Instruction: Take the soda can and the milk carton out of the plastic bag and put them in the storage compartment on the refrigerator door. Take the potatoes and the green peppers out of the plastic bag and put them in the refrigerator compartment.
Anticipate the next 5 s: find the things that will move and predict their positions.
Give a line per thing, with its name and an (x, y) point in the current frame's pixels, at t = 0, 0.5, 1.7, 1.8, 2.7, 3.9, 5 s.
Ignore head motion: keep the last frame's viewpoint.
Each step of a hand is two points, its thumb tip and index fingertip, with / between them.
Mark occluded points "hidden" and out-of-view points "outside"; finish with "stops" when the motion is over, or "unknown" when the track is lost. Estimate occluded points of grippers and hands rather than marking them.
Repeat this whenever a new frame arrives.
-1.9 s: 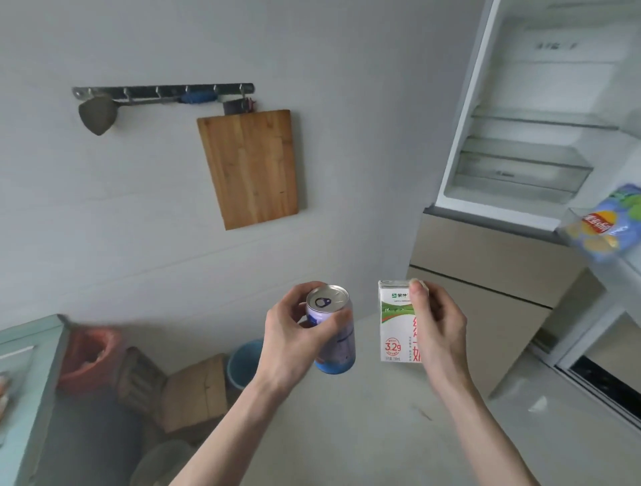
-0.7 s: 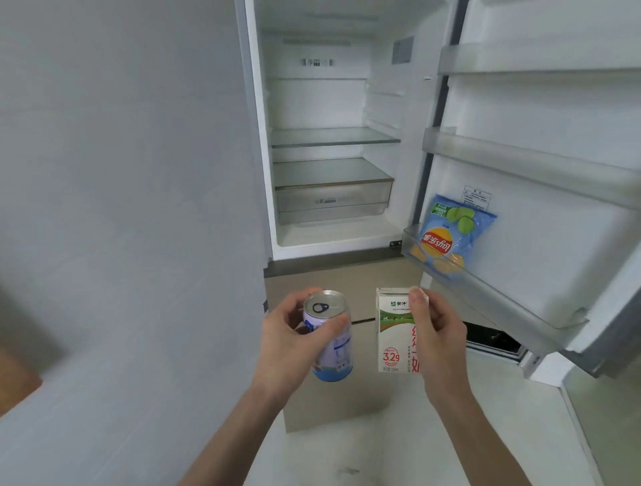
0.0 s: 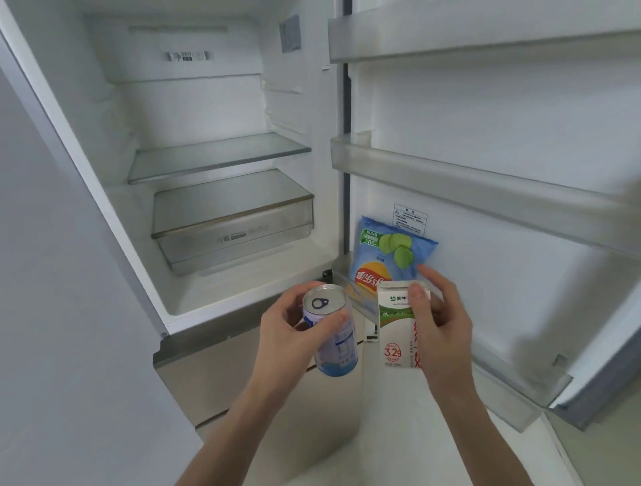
purple and blue soda can: (332, 330) (407, 272) (455, 306) (456, 307) (469, 299) hidden hidden
small white milk carton: (402, 325) (483, 291) (506, 338) (507, 340) (516, 331) hidden hidden
left hand: (342, 314)/(327, 289) (419, 268)/(409, 241) (472, 314)/(471, 288) (471, 316)/(472, 289) (488, 304)/(492, 276) unknown
right hand: (415, 289)/(415, 269) (502, 260)/(505, 257) (506, 323)/(517, 308) (489, 328)/(512, 311) (508, 325)/(547, 304) unknown

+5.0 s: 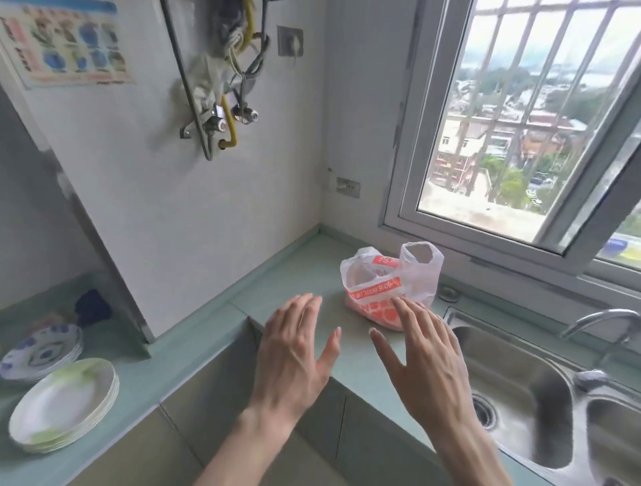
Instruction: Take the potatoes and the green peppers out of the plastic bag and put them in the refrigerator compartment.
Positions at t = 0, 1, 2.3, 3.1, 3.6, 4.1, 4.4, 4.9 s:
yellow potato: hidden (381, 279) (381, 279) (385, 284) (384, 289) (382, 282) (383, 278) (380, 256)
green bell pepper: hidden hidden (393, 266) (397, 280) (394, 288) (395, 277) (401, 274) (408, 248)
left hand: (334, 328)/(315, 300) (391, 262)/(386, 256) (373, 251)/(377, 252) (385, 284)/(383, 277) (384, 288)/(386, 284) (383, 281)/(383, 281) (387, 284)/(385, 271) (388, 264)/(384, 246)
right hand: (377, 332)/(399, 301) (402, 257)/(412, 248) (416, 268)/(429, 271) (396, 284)/(411, 291) (385, 294)/(403, 296) (388, 280)/(407, 284) (390, 277)/(407, 283) (394, 254)/(419, 252)

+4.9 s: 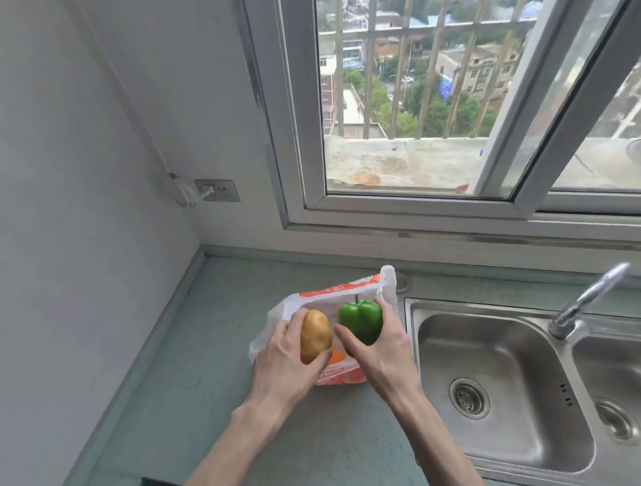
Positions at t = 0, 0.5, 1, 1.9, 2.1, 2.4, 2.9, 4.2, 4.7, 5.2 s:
yellow potato: (314, 336) (336, 352) outside hidden hidden hidden hidden hidden hidden hidden
green bell pepper: (361, 323) (418, 393) outside hidden hidden hidden hidden hidden hidden hidden
left hand: (334, 347)/(313, 310) (357, 379)/(341, 319) outside/(584, 425) unknown
right hand: (337, 327)/(370, 295) (406, 371)/(445, 348) outside unknown

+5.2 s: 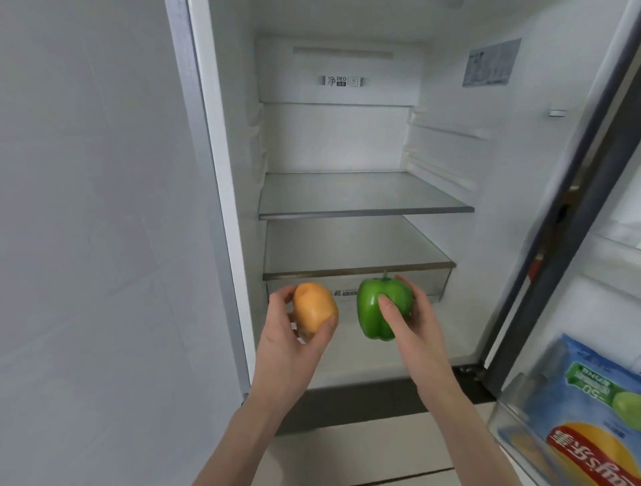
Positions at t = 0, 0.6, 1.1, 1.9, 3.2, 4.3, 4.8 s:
yellow potato: (314, 309) (325, 257) (328, 239) (327, 237) (327, 239) hidden hidden
green bell pepper: (385, 308) (381, 254) (375, 236) (371, 232) (372, 233) hidden hidden
left hand: (334, 319)/(299, 286) (339, 268)/(310, 243) (336, 250)/(315, 231) (336, 246)/(311, 228) (336, 301)/(317, 276) unknown
right hand: (382, 300)/(392, 272) (375, 253)/(399, 234) (364, 239)/(386, 222) (357, 240)/(380, 219) (375, 295)/(388, 268) unknown

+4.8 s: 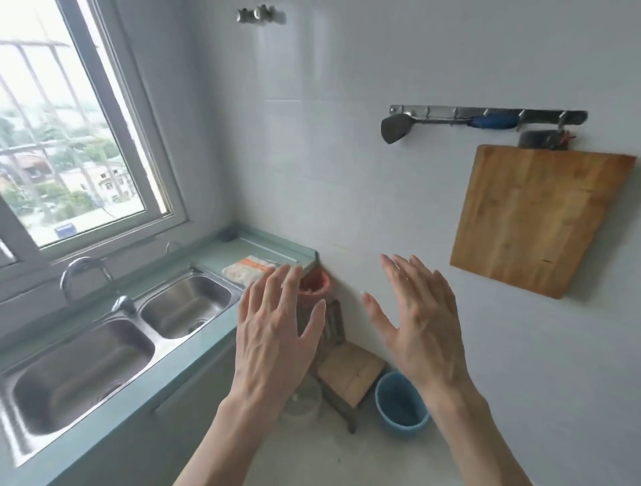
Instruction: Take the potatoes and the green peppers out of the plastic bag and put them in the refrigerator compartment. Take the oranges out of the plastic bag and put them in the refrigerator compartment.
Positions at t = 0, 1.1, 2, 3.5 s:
left hand: (318, 301)/(299, 268) outside outside outside
right hand: (368, 292)/(387, 257) outside outside outside

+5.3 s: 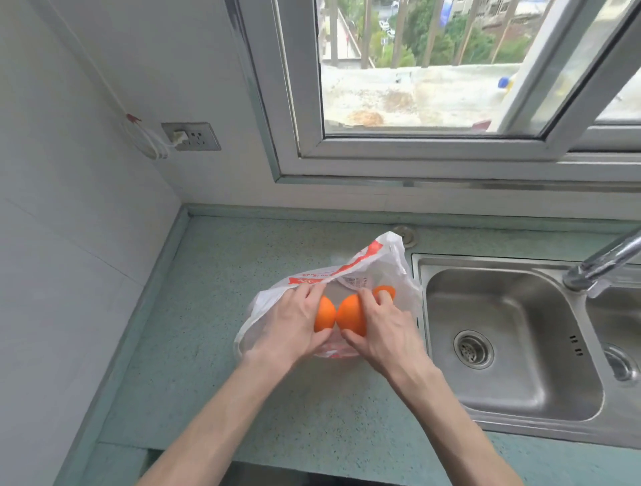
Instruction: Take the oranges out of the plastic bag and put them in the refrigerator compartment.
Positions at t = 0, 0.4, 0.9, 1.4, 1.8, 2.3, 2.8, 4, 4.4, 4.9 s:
orange: (320, 314) (317, 315) (427, 382) outside hidden hidden hidden hidden hidden hidden
orange: (354, 315) (382, 319) (542, 460) hidden hidden hidden hidden hidden hidden hidden
left hand: (329, 329)/(322, 285) (332, 337)/(323, 290) (441, 425)/(453, 354) outside unknown
right hand: (344, 330)/(360, 299) (363, 339)/(392, 290) (485, 456)/(583, 431) unknown

